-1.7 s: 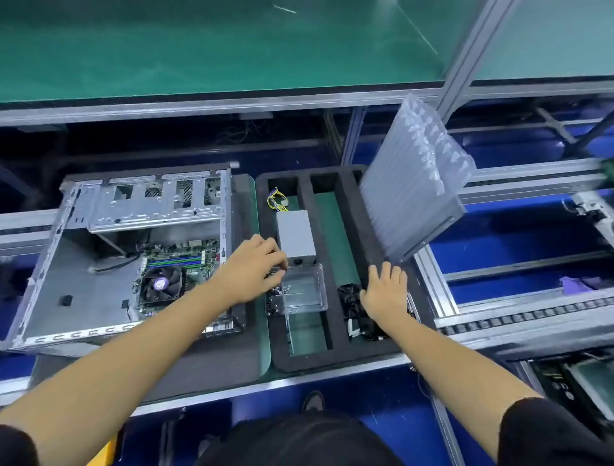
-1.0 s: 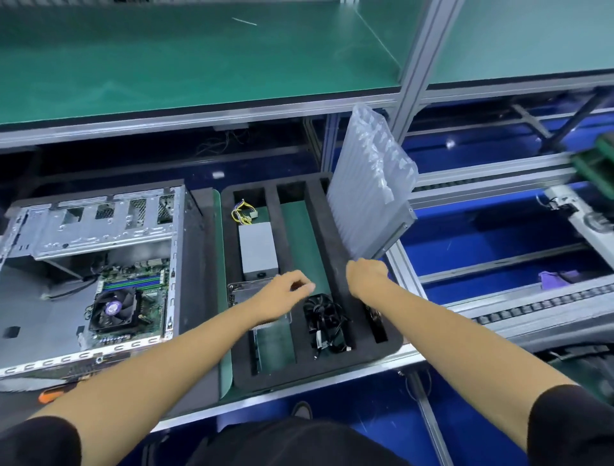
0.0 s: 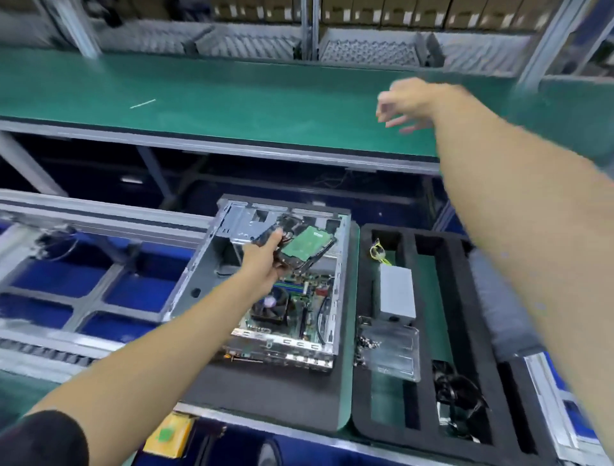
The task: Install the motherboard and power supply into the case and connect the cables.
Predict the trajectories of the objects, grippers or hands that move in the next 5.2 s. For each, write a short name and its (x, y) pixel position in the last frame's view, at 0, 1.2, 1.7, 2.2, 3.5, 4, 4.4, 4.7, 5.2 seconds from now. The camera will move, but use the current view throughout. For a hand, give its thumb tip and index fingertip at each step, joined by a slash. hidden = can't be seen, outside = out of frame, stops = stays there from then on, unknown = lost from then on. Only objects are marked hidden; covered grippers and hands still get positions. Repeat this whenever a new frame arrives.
hard drive with green circuit board: (302, 246) (309, 284) (316, 273) (316, 273) (310, 261) stops
bundle of black cables: (459, 399) (459, 399) (459, 399) (459, 399) (459, 399) (461, 397) (467, 392) (476, 378) (487, 335)
left hand: (281, 230)/(271, 243) (300, 257)/(294, 260) (312, 249)/(291, 262) (310, 262)/(297, 265) (369, 280)/(367, 272) (410, 345)/(411, 332) (410, 352)/(410, 342) (426, 364)/(422, 345) (472, 335)/(457, 326)
right hand: (365, 137)/(371, 139) (332, 231)/(325, 240) (331, 230)/(325, 240) (332, 229)/(326, 235) (393, 262)/(387, 259) (449, 368)/(453, 348) (475, 365)/(473, 375) (479, 348)/(480, 356) (478, 310)/(469, 315)

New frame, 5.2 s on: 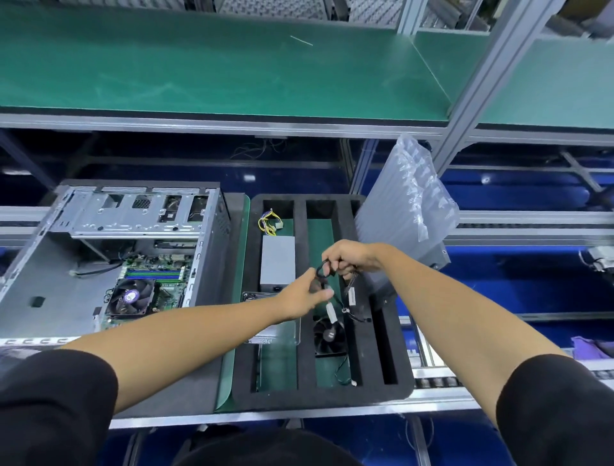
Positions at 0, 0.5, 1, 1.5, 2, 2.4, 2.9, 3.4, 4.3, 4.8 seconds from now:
bundle of black cables: (341, 291) (333, 272) (312, 247) (302, 236) (279, 231) (274, 237) (273, 237) (285, 236) (334, 284) (227, 259)
black square case fan: (330, 336) (330, 336) (330, 336) (330, 336) (330, 336) (331, 350) (333, 365) (335, 311) (351, 246) (293, 234)
left hand: (334, 293)/(323, 286) (314, 257)/(306, 251) (306, 252)/(297, 240) (289, 235)/(279, 240) (261, 222)/(262, 242) (254, 228)/(258, 247) (254, 235)/(260, 247) (268, 230)/(275, 243) (338, 311)/(323, 291) (307, 287)/(311, 269)
right hand: (339, 268)/(329, 275) (353, 260)/(350, 258) (325, 235)/(320, 230) (308, 222)/(303, 225) (328, 325)/(317, 297) (330, 336)/(320, 319) (338, 354)/(329, 342) (338, 301)/(331, 296) (348, 235)/(346, 226) (295, 224)/(294, 223)

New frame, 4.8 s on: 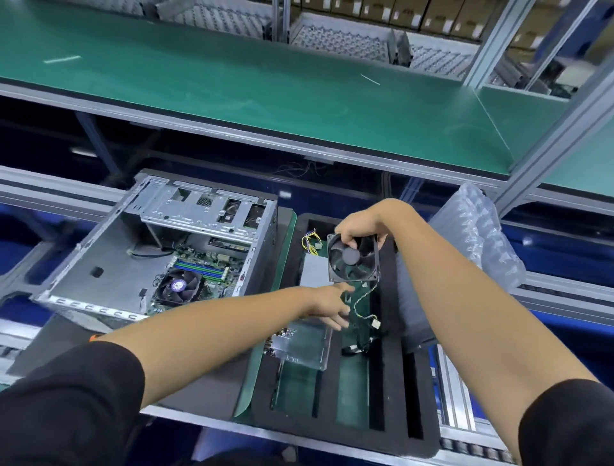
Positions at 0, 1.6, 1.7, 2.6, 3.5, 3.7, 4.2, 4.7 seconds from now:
black square case fan: (352, 258) (126, 297) (139, 302) (162, 325) (157, 330) stops
left hand: (347, 312)/(352, 295) (161, 303)/(148, 298) (171, 310)/(156, 307) (186, 308)/(196, 320) (199, 304)/(206, 311) (201, 300)/(201, 315) (200, 302)/(202, 297) (200, 301)/(217, 300)
right hand: (353, 248)/(346, 247) (197, 272)/(175, 283) (200, 274)/(182, 288) (197, 293)/(195, 292) (182, 265)/(184, 274) (179, 263)/(181, 270) stops

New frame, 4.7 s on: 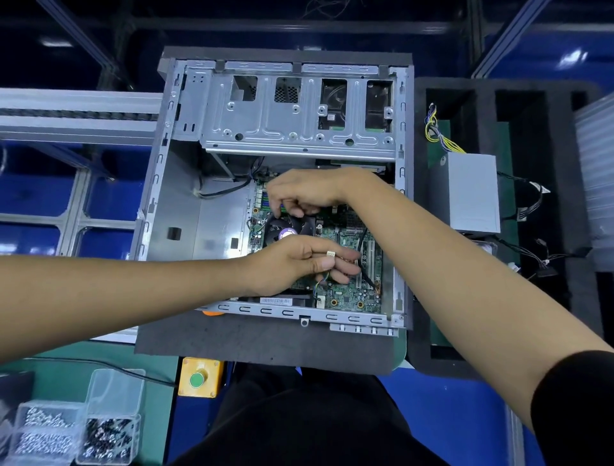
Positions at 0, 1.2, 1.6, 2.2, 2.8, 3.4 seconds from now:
left hand: (332, 260)/(353, 253) (329, 285)/(322, 272) (333, 271)/(325, 271) (321, 265)/(320, 266) (325, 266)/(320, 266) (323, 262)/(328, 263)

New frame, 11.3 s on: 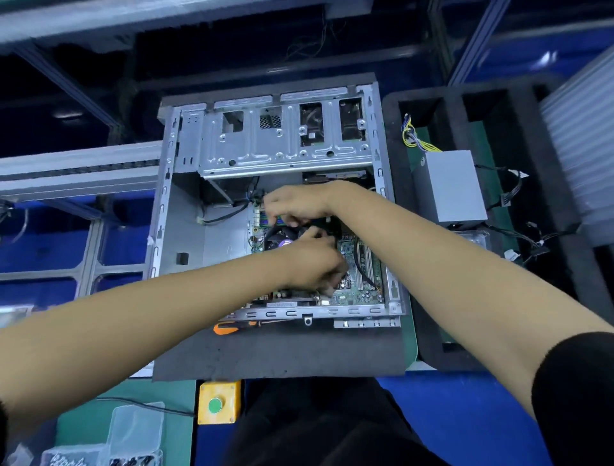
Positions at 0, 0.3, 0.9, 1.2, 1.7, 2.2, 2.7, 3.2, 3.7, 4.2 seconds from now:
bundle of black cables: (520, 221) (520, 221) (520, 221) (520, 221) (512, 215) (512, 212) (547, 230) (572, 337) hidden hidden
black square case fan: (286, 302) (274, 287) (273, 281) (276, 282) hidden hidden hidden hidden hidden hidden
grey power supply with yellow wires: (452, 187) (452, 187) (452, 187) (452, 187) (454, 193) (436, 171) (463, 133) (303, 125) (220, 205) (214, 228)
right hand: (268, 219)/(275, 223) (280, 219)/(286, 222) (293, 251)/(295, 260) (304, 233)/(302, 231) (523, 197)/(509, 194) (526, 208)/(502, 199) (544, 169)/(525, 164) (357, 116)/(338, 116) (159, 212)/(198, 140) (155, 227)/(205, 167)

